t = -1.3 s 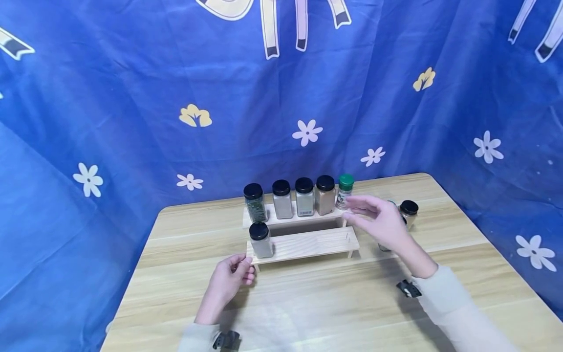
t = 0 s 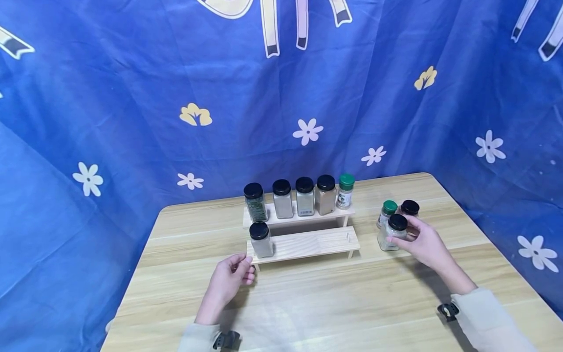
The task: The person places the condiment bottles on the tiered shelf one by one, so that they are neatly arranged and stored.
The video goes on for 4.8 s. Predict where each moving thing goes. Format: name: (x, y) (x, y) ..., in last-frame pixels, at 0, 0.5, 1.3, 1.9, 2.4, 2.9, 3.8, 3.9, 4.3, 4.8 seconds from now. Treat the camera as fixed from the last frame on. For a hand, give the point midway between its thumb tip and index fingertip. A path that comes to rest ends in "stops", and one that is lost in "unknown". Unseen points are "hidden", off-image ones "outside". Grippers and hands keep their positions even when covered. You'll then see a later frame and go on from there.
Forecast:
black-lidded jar of pale spice: (392, 234) (392, 233) (374, 226) (332, 230) (301, 234) (288, 235) stops
right hand: (379, 227) (379, 226) (355, 226) (312, 225) (280, 230) (269, 229) (315, 218) (328, 213) (383, 193) (395, 203)

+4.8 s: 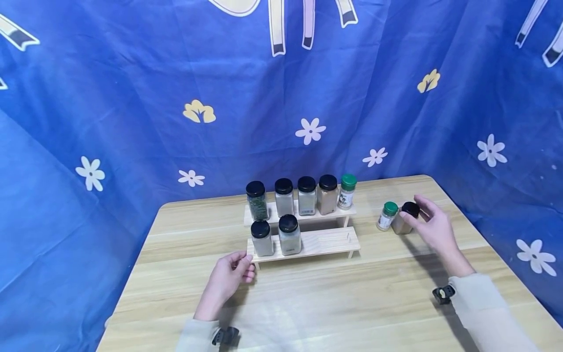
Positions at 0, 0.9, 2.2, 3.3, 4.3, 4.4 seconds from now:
black-lidded jar of brown spice: (406, 218) (407, 219) (381, 210) (318, 231) stops
right hand: (396, 204) (393, 216) (364, 208) (300, 228) (328, 209) (340, 203)

